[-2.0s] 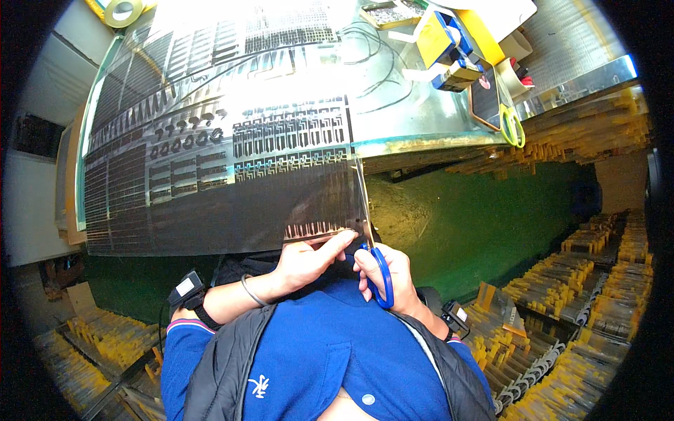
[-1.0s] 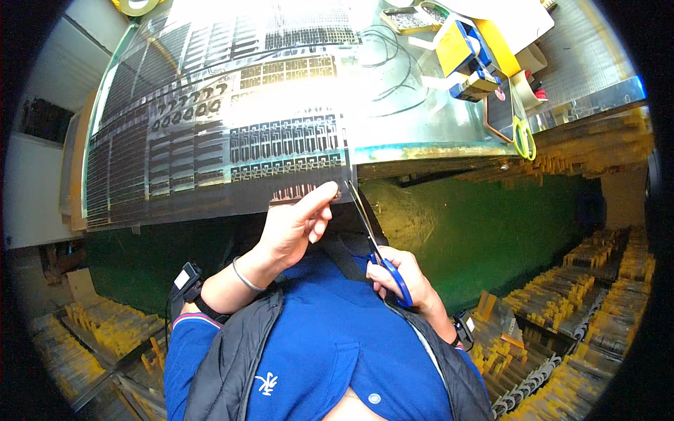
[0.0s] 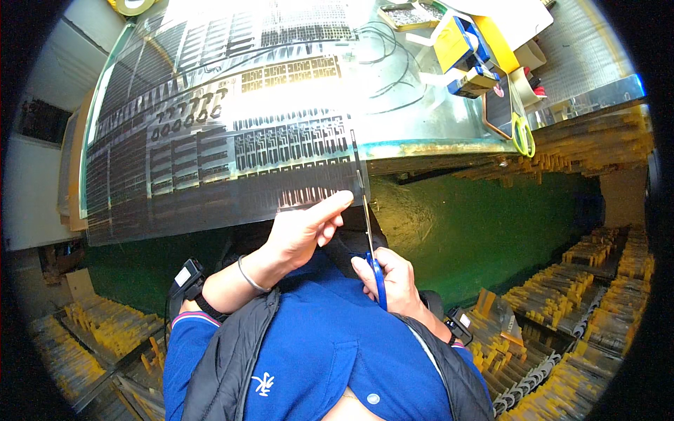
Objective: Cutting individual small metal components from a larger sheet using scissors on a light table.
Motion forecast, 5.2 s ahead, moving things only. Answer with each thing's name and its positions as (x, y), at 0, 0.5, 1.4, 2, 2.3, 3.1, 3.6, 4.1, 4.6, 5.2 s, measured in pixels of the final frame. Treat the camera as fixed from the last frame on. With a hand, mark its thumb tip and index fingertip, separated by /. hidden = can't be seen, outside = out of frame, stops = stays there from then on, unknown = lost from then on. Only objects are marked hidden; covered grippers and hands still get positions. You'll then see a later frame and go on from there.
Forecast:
blue-handled scissors: (372, 253) (374, 250) (378, 251) (442, 209) (356, 140) (434, 175) (385, 239) (376, 245) (380, 248) (382, 251)
black patterned sheet: (219, 149) (227, 162) (234, 175) (217, 157) (192, 158) (206, 125) (223, 130) (224, 135) (223, 144) (224, 159)
left hand: (343, 198)/(346, 204) (351, 215)/(354, 222) (362, 236)/(358, 255) (341, 226)/(349, 236) (328, 254)/(339, 243) (334, 184)/(347, 194) (357, 182)/(363, 183) (365, 188)/(370, 191) (364, 200)/(368, 205) (362, 221)/(363, 230)
right hand: (354, 265)/(373, 278) (355, 262)/(374, 275) (360, 256)/(368, 265) (389, 215)/(411, 190) (363, 141)/(369, 129) (419, 197)/(403, 182) (414, 246)/(355, 278) (376, 259)/(356, 279) (368, 261)/(361, 272) (368, 260)/(366, 276)

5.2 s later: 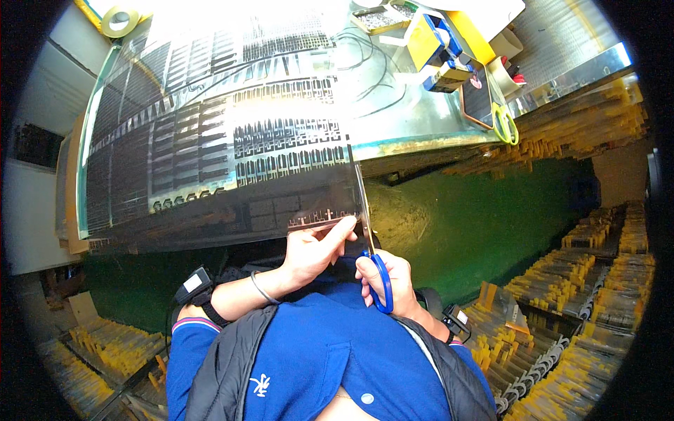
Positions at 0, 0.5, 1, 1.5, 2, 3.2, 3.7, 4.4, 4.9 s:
blue-handled scissors: (372, 250) (374, 249) (375, 251) (372, 254) (370, 245) (367, 252) (371, 253) (370, 251) (401, 227)
black patterned sheet: (214, 173) (219, 180) (216, 184) (198, 157) (201, 159) (212, 174) (221, 186) (222, 190) (224, 184)
left hand: (350, 223)/(352, 231) (353, 239)/(357, 246) (348, 242)/(352, 252) (307, 189)/(312, 200) (318, 194)/(317, 204) (338, 210)/(337, 222) (346, 229)/(347, 244) (351, 234)/(349, 258) (344, 230)/(351, 249)
right hand: (358, 261)/(359, 276) (363, 255)/(360, 270) (361, 258)/(363, 275) (360, 271)/(368, 276) (370, 264)/(368, 277) (347, 263)/(366, 273) (350, 255)/(363, 264) (353, 259)/(358, 259) (389, 240)/(372, 238)

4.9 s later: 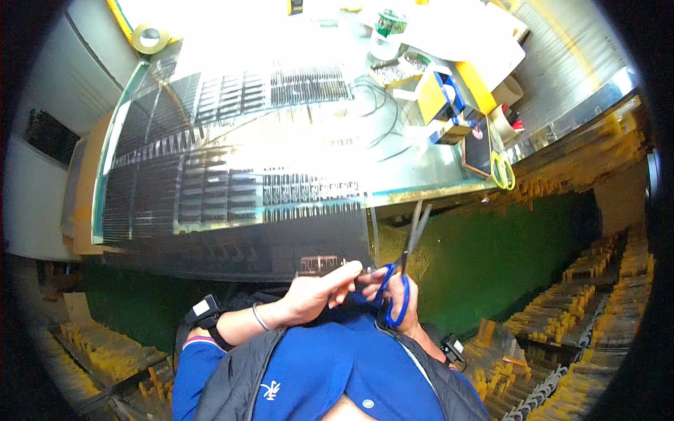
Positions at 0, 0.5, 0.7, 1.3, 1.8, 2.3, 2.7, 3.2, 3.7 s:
blue-handled scissors: (402, 265) (423, 209) (430, 204) (433, 218) (510, 190) (491, 143) (479, 129) (476, 147) (476, 147)
black patterned sheet: (240, 216) (244, 218) (246, 218) (234, 207) (198, 103) (221, 107) (226, 129) stops
left hand: (352, 266)/(357, 283) (177, 256)/(194, 255) (109, 259)/(113, 257) (98, 241)/(101, 233) (83, 189)/(85, 182) (148, 190)/(128, 173) (153, 195)/(129, 175) (167, 332)/(156, 337) (190, 372)/(193, 379)
right hand: (391, 276)/(375, 274) (393, 217)/(406, 216) (408, 211)/(417, 210) (411, 218)/(415, 218) (488, 196)/(496, 209) (486, 151)/(495, 152) (484, 149)/(494, 147) (524, 77)/(527, 75) (170, 101)/(167, 95)

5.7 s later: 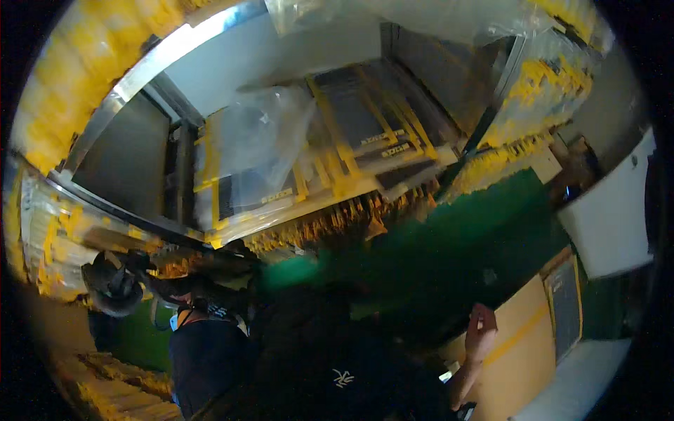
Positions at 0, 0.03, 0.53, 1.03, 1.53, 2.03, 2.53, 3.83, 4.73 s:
left hand: (286, 299)/(279, 300) (282, 300)/(276, 300) (287, 226)/(282, 225) (433, 400)/(451, 402) (409, 408)/(439, 416) (416, 403)/(446, 409) (424, 398)/(445, 405) (452, 392)/(476, 378) (444, 410)/(448, 412)
right hand: (480, 317)/(481, 313) (478, 314)/(478, 309) (403, 322)/(412, 315) outside outside outside outside outside outside

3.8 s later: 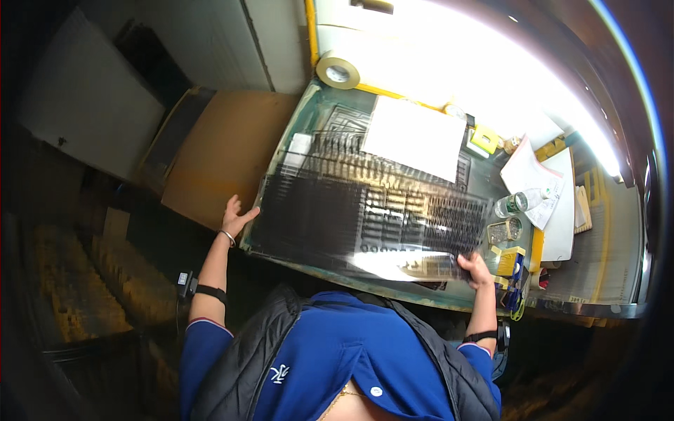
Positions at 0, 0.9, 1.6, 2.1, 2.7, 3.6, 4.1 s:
black patterned sheet: (366, 228) (354, 233) (365, 208) (377, 211) (377, 204) (266, 342) (266, 342)
black patterned sheet: (369, 216) (351, 231) (364, 207) (377, 211) (377, 205) (266, 342) (266, 342)
left hand: (255, 209)/(236, 197) (259, 210)/(259, 203) (271, 185)/(265, 186) (270, 210)/(262, 192) (240, 327)/(231, 322) (193, 376)/(195, 376) (153, 354)/(151, 351)
right hand: (458, 257)/(455, 250) (460, 276)/(466, 264) (455, 260)/(454, 256) (442, 260)/(442, 259) (446, 248)/(449, 247) (252, 347)/(230, 328) (213, 322)/(210, 321)

